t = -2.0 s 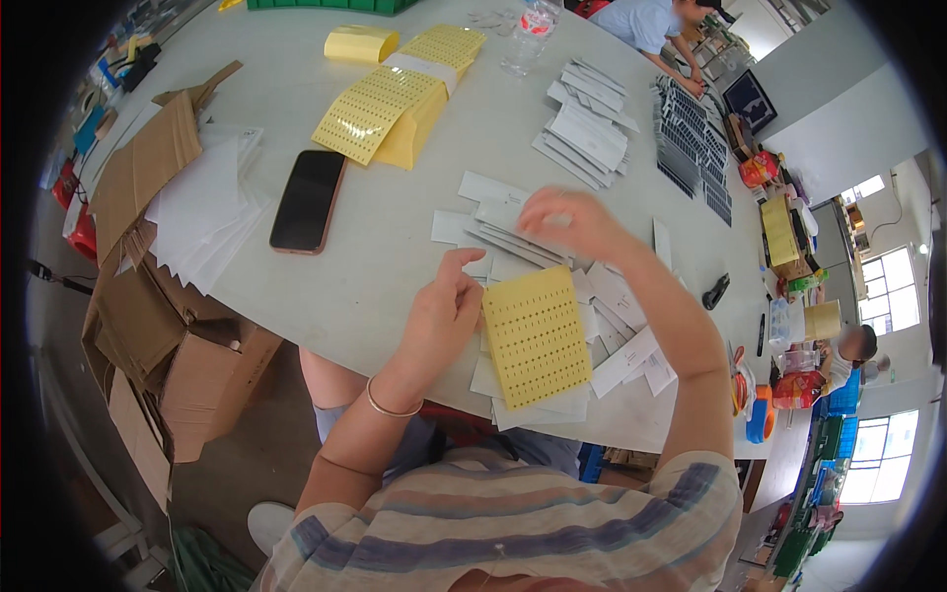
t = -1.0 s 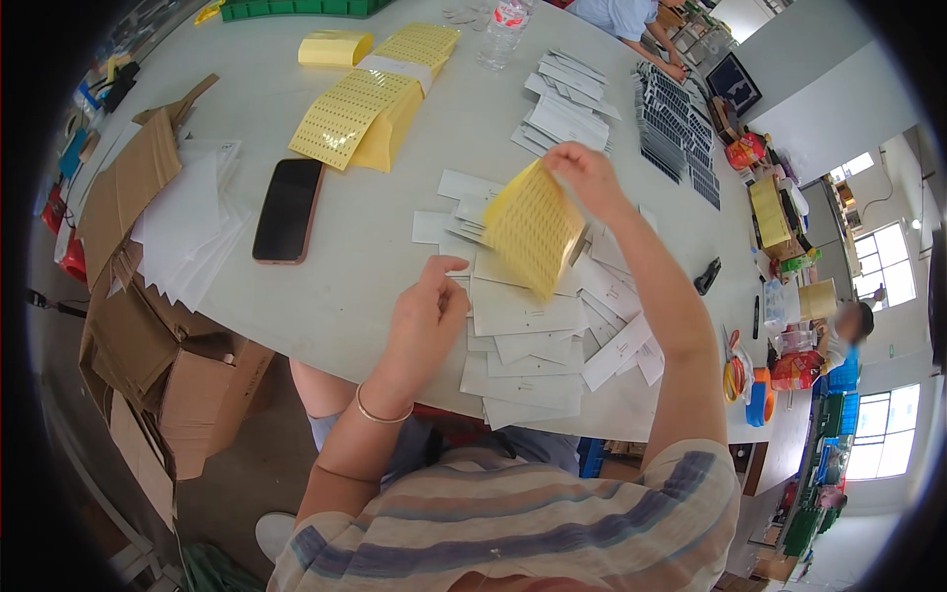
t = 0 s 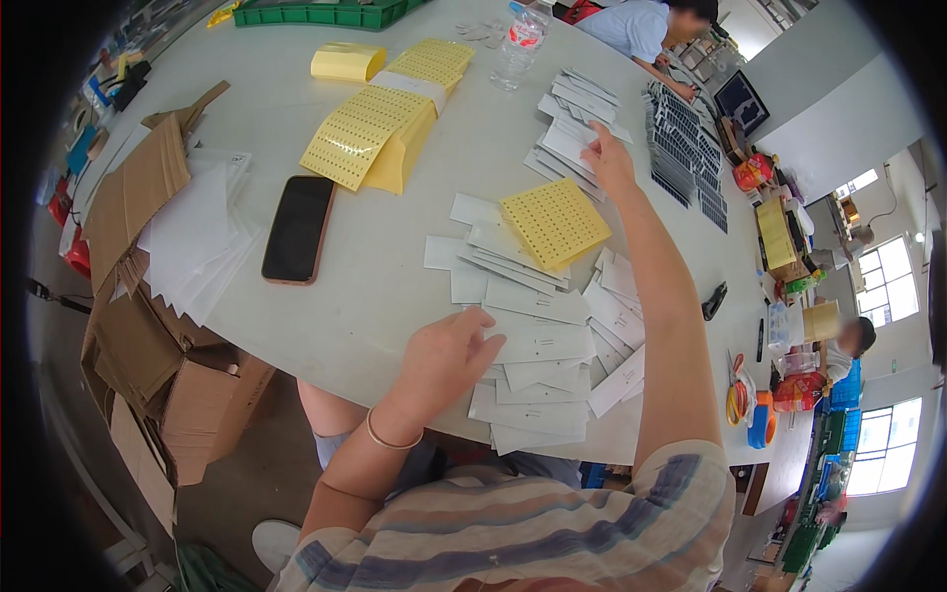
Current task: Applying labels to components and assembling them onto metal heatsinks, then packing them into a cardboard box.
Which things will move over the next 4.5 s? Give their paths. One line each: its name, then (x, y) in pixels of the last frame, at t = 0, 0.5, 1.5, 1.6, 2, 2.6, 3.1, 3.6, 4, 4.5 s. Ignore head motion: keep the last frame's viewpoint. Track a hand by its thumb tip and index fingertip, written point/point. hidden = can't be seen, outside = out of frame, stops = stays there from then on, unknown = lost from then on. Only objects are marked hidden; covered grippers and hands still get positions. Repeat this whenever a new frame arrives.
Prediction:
stack of white-backed dark panels: (530, 406) (530, 406) (530, 406) (530, 406) (521, 414) (506, 421) (506, 428) (503, 428) (490, 452) (471, 460)
left hand: (498, 342)/(485, 330) (492, 332)/(482, 320) (526, 440)/(543, 393) (521, 440)/(540, 395) (506, 445)/(530, 412) (480, 442)/(520, 404) (487, 434)/(525, 397) (476, 436)/(517, 409) (478, 451)/(503, 435) (457, 453)/(485, 441)
right hand: (583, 153)/(586, 131) (597, 153)/(600, 143) (611, 393)/(609, 351) (609, 387)/(614, 344) (529, 365)/(524, 306) (511, 356)/(512, 306) (513, 362)/(510, 318) (525, 370)/(519, 322) (526, 418)/(522, 370) (530, 407)/(513, 371)

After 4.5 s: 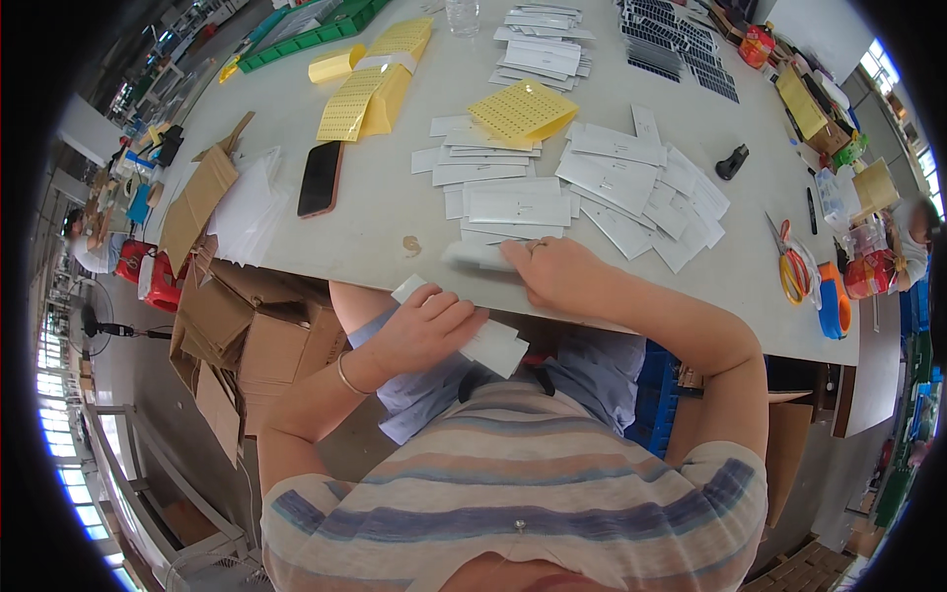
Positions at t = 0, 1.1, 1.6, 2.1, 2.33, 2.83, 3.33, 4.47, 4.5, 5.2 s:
stack of white-backed dark panels: (465, 327) (501, 277) (500, 282) (503, 279) (503, 279) (497, 275) (500, 270) (532, 247) (535, 247) (523, 244)
left hand: (460, 329)/(481, 311) (494, 295)/(494, 260) (486, 297)/(495, 268) (496, 298)/(492, 258) (491, 301)/(492, 261) (500, 289)/(500, 225) (493, 294)/(493, 231) (521, 279)/(527, 218) (522, 280)/(529, 218) (503, 243)/(478, 196)
right hand: (533, 281)/(507, 246) (536, 232)/(512, 200) (521, 250)/(506, 231) (535, 232)/(514, 203) (531, 233)/(506, 214) (512, 236)/(507, 226) (522, 205)/(523, 193) (560, 224)/(553, 204) (559, 228)/(555, 206) (561, 228)/(562, 199)

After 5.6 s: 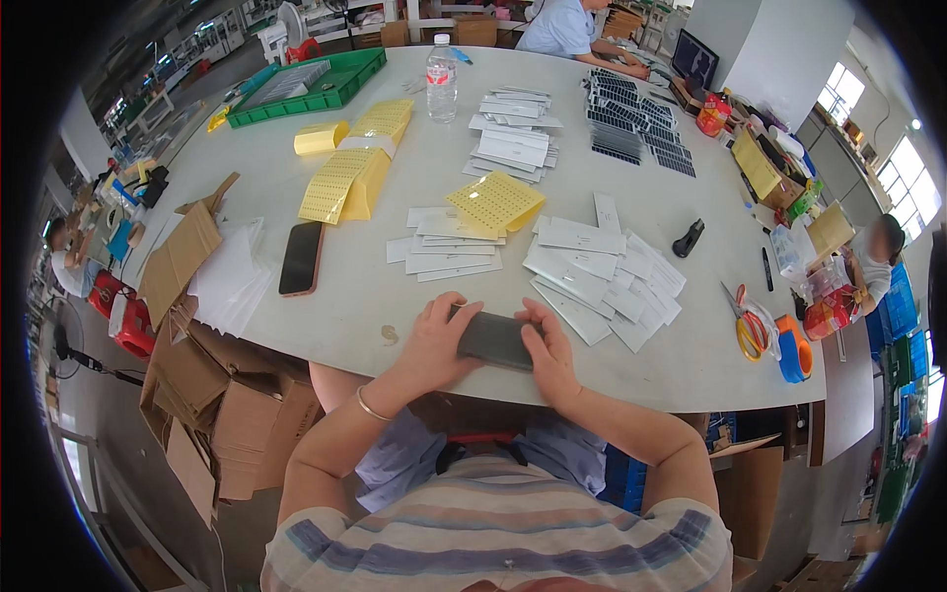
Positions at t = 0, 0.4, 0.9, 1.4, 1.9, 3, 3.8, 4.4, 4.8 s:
stack of white-backed dark panels: (496, 339) (478, 353) (477, 358) (478, 358) (483, 354) stops
left hand: (474, 363)/(479, 307) (455, 360)/(485, 332) (460, 371)/(482, 339) (460, 374)/(482, 340) (460, 374)/(477, 337) (460, 375)/(470, 351) stops
right hand: (522, 332)/(523, 303) (486, 365)/(496, 311) (488, 370)/(490, 317) (490, 369)/(491, 317) (494, 358)/(492, 317) (485, 369)/(490, 322) (482, 375)/(487, 332) (494, 362)/(484, 325) (486, 378)/(480, 335)

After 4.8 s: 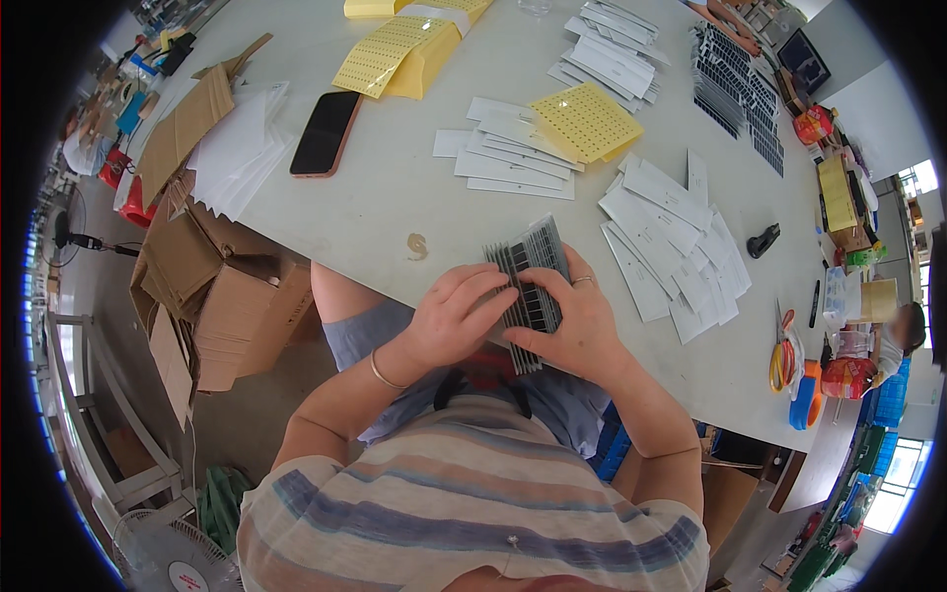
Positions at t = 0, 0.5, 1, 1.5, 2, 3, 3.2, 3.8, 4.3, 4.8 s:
stack of white-backed dark panels: (528, 293) (527, 294) (531, 289) (522, 307) (637, 363) (708, 464) (733, 505) (665, 456) (665, 451) (669, 450)
single white-backed panel: hidden hidden (469, 289) (491, 286) stops
left hand: (489, 315)/(510, 291) (485, 310)/(496, 295) (445, 268)/(461, 256) (488, 273)/(551, 257) (597, 366)/(642, 331) (668, 457)/(726, 426) (686, 445)/(738, 428) (673, 406)/(701, 395) stops
right hand: (521, 327)/(527, 273) (513, 332)/(527, 273) (512, 326)/(526, 269) (521, 368)/(563, 286) (626, 398)/(694, 362) (692, 489)/(734, 471) (717, 516)/(745, 513) (651, 457)/(671, 460) (649, 450)/(681, 451) (653, 445)/(685, 452)

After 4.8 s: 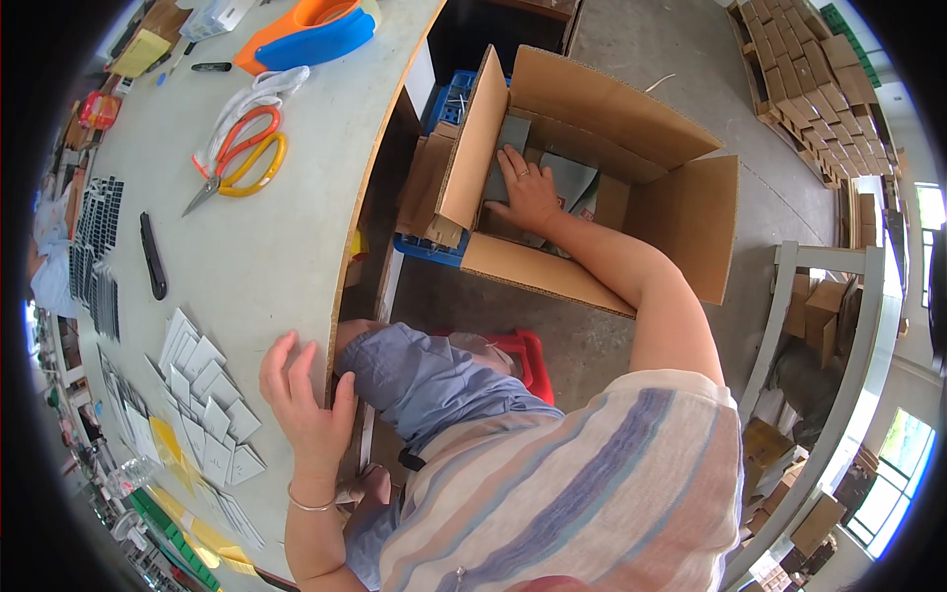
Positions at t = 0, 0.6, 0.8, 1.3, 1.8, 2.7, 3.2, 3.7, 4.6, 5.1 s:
stack of white-backed dark panels: (204, 425) (204, 425) (204, 425) (204, 425) (218, 421) (230, 450) (233, 460) (254, 463) (309, 518) (297, 522)
left hand: (340, 377)/(310, 346) (395, 427)/(364, 388) (368, 514)/(331, 487) (350, 549)/(310, 539) (325, 535)/(302, 527) (274, 440)/(245, 440) (283, 461)/(255, 459) (293, 468)/(267, 460) (335, 516)/(323, 512) (304, 512)/(278, 503)
right hand: (495, 207)/(505, 153) (519, 144)/(513, 102) (419, 178)/(392, 149) (197, 400)/(172, 395) (185, 396)/(162, 366) (228, 420)/(192, 399) (202, 432)/(177, 391) (246, 433)/(215, 409) (287, 511)/(293, 488) (280, 471)/(235, 450)

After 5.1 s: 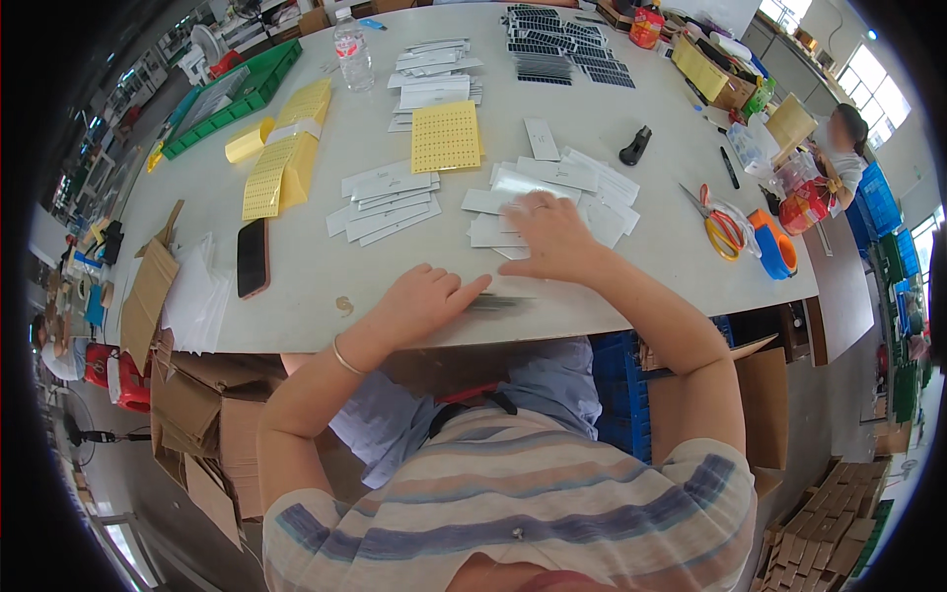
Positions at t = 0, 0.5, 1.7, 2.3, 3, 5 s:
stack of white-backed dark panels: (479, 302) (476, 298) (479, 289) (477, 291) (478, 295) (460, 284)
left hand: (457, 305)/(484, 277) (466, 312)/(480, 279) (466, 314)/(470, 259) (466, 316)/(468, 267) (464, 314)/(482, 257) (454, 314)/(451, 245)
right hand: (505, 277)/(505, 224) (531, 257)/(506, 214) (541, 203)/(540, 168) (531, 202)/(533, 171) (467, 260)/(466, 236) (497, 245)/(490, 228)

